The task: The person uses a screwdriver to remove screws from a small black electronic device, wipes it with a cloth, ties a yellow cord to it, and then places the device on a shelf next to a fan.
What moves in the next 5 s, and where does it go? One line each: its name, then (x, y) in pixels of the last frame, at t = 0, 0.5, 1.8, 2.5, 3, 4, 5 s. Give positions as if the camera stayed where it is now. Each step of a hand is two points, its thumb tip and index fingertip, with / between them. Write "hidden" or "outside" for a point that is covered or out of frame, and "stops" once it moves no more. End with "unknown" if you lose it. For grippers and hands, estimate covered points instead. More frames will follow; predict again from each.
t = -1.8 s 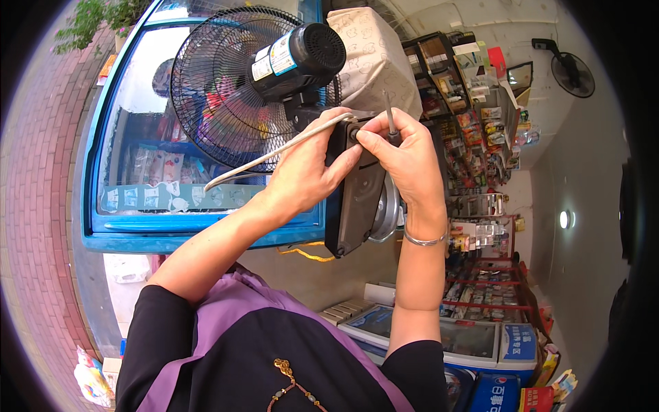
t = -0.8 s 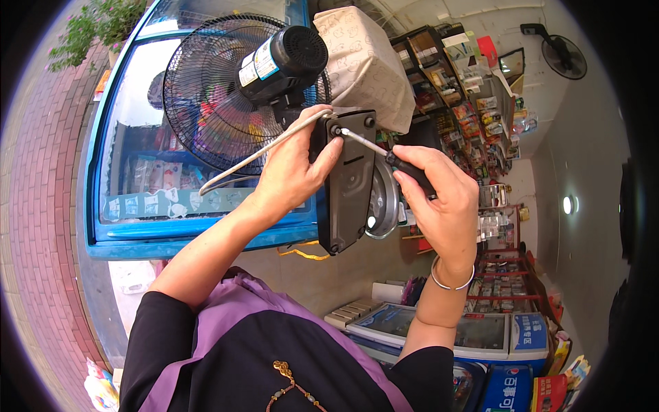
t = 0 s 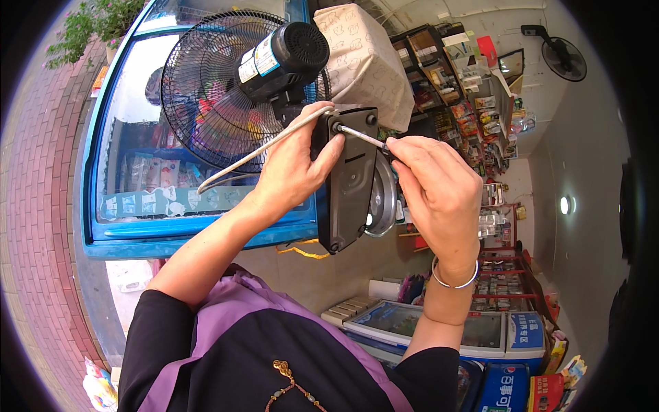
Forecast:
black-handled screwdriver: (387, 148) (383, 147) (377, 162) (383, 158) (388, 160) (382, 164) (381, 165)
left hand: (336, 139)/(330, 107) (337, 140)/(331, 108) (338, 145)/(330, 108) (344, 149)/(334, 112) (346, 155)/(337, 119) (346, 155)/(335, 119) (342, 153)/(333, 115)
right hand: (404, 163)/(398, 145) (400, 164)/(393, 143) (392, 179)/(396, 167) (393, 177)/(403, 165) (399, 155)/(401, 182) (392, 164)/(396, 173) (391, 187)/(392, 150)

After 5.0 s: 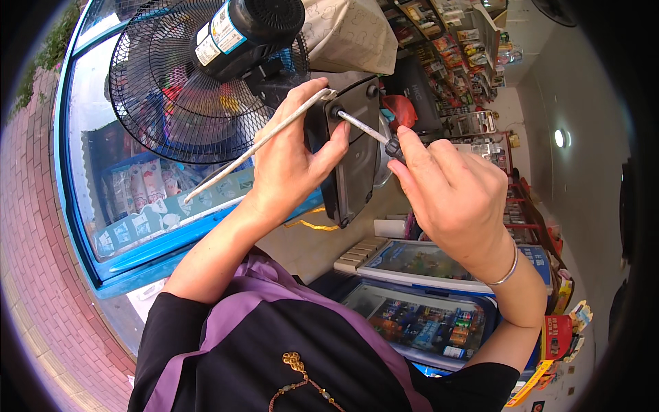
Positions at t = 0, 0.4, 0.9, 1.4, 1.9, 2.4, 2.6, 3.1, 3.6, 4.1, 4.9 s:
right hand: (405, 169)/(405, 131) (402, 174)/(405, 137) (419, 170)/(412, 137) (409, 159)/(415, 147) (421, 170)/(429, 156) (411, 134)/(417, 160) (413, 145)/(415, 164) (418, 161)/(412, 139) (404, 148)/(390, 171) (414, 166)/(403, 141) (413, 169)/(402, 142)

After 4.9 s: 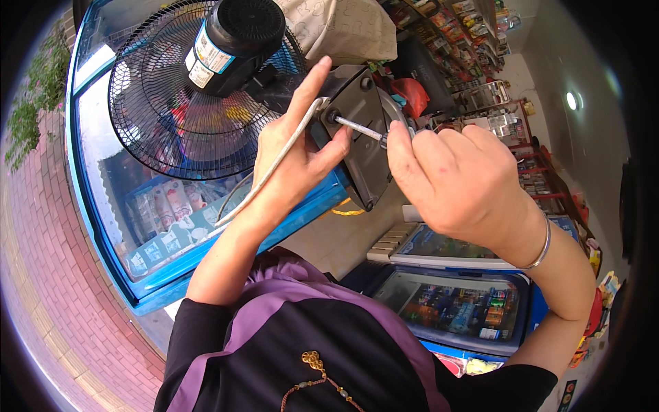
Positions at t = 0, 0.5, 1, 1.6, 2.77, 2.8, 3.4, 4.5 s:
black electric fan with flat base: (362, 142) (361, 144) (354, 133) (347, 141) (348, 139) (348, 139) (344, 131) (331, 127)
black-handled screwdriver: (385, 140) (386, 138) (381, 131) (381, 142) (380, 136) (379, 135) (371, 146) (416, 163)
small silver screw: (336, 118) (339, 122) (345, 115) (344, 123) (348, 112) (348, 111) (339, 118) (349, 121)
left hand: (343, 133)/(326, 70) (346, 131)/(330, 80) (344, 127)/(325, 72) (340, 131)/(324, 77) (337, 128)/(315, 72) (337, 128)/(315, 72) (330, 135)/(311, 76) (309, 112)/(271, 76)
right hand: (421, 157)/(405, 133) (395, 139)/(399, 158) (417, 154)/(403, 131) (393, 139)/(398, 168) (407, 155)/(405, 131) (406, 155)/(404, 130) (392, 161)/(402, 149) (416, 173)/(414, 163)

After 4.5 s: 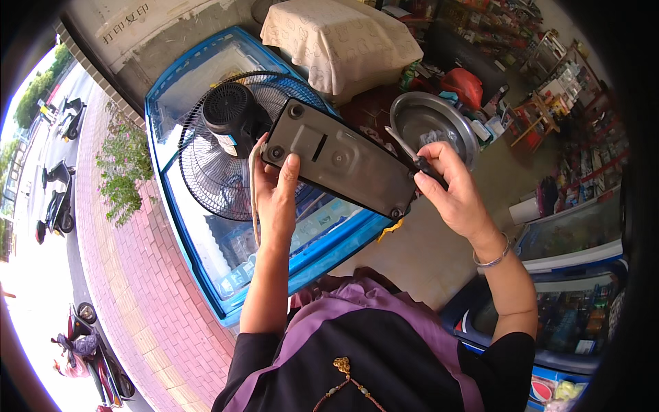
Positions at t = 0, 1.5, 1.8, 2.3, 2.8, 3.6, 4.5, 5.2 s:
black electric fan with flat base: (332, 158) (309, 182) (308, 186) (315, 180) (321, 181) (325, 182) (330, 180) (331, 182)
black-handled screwdriver: (420, 163) (385, 197) (404, 177) (417, 173) (403, 144) (326, 110) (317, 107) (317, 109)
small silver screw: hidden hidden hidden (384, 174) (364, 155) (303, 127) stops
left hand: (294, 156)/(270, 137) (260, 167)/(257, 157) (260, 168)/(257, 159) (272, 202)/(257, 207) (289, 144)/(281, 114) (290, 151)/(293, 113) (299, 135)/(303, 110) (304, 137)/(306, 113)
right hand: (421, 174)/(420, 163) (388, 197)/(388, 194) (393, 184)/(394, 181) (392, 180)/(392, 177) (370, 156)/(364, 151) (303, 126)/(303, 124) stops

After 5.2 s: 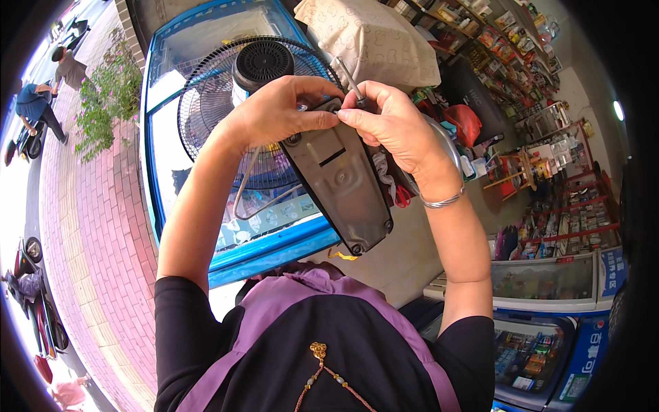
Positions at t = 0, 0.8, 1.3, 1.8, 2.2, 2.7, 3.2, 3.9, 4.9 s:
black electric fan with flat base: (337, 173) (337, 173) (337, 172) (341, 173) (343, 172) (345, 171) (348, 172) (359, 174) (357, 174)
black-handled screwdriver: (361, 101) (361, 99) (389, 113) (371, 111) (366, 111) (360, 110) (356, 114) (388, 124) (383, 135)
small silver screw: (338, 112) (335, 110) (334, 110) (338, 110) (339, 110) (342, 110) (345, 112) (357, 116) (349, 120)
left hand: (335, 122)/(340, 100) (338, 118)/(339, 98) (335, 121)/(336, 103) (336, 122)/(337, 101) (338, 123)/(339, 102) (341, 121)/(345, 100) (343, 126)/(348, 101) (345, 130)/(356, 111) (338, 132)/(351, 109)
right hand: (342, 114)/(347, 110) (347, 111)/(345, 106) (411, 125)/(401, 109) (400, 118)/(394, 110) (399, 117)/(385, 103) (403, 114)/(394, 102) (380, 114)/(382, 100) (394, 122)/(407, 117) (407, 149)/(410, 141)

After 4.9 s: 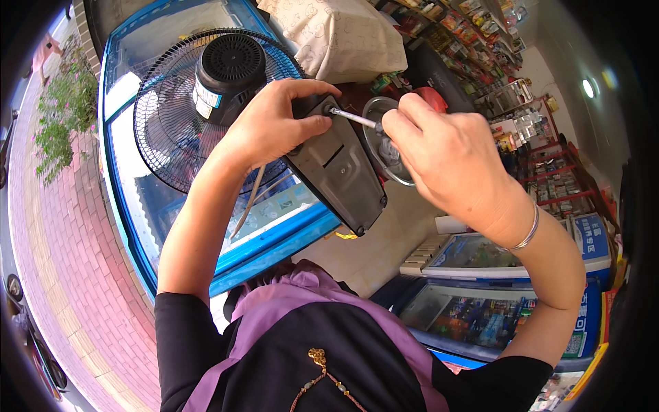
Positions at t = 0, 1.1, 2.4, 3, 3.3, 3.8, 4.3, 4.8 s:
black electric fan with flat base: (341, 165) (342, 165) (343, 159) (344, 157) (343, 154) (346, 153) (344, 147) (344, 153)
black-handled screwdriver: (380, 127) (383, 120) (377, 116) (371, 116) (374, 119) (370, 119) (365, 109) (375, 116)
small silver screw: (333, 110) (334, 112) (330, 107) (328, 106) (327, 106) (331, 105) (324, 98) (327, 107)
left hand: (325, 124)/(335, 98) (324, 124)/(336, 97) (326, 119)/(331, 92) (327, 119)/(329, 91) (324, 120)/(327, 93) (325, 117)/(327, 90) (321, 111)/(322, 85) (322, 118)/(325, 92)
right hand: (405, 140)/(410, 133) (394, 110)/(397, 141) (384, 126)/(405, 132) (394, 131)/(399, 124) (384, 121)/(392, 149) (386, 133)/(399, 132) (394, 127)/(393, 112) (384, 107)/(389, 137)

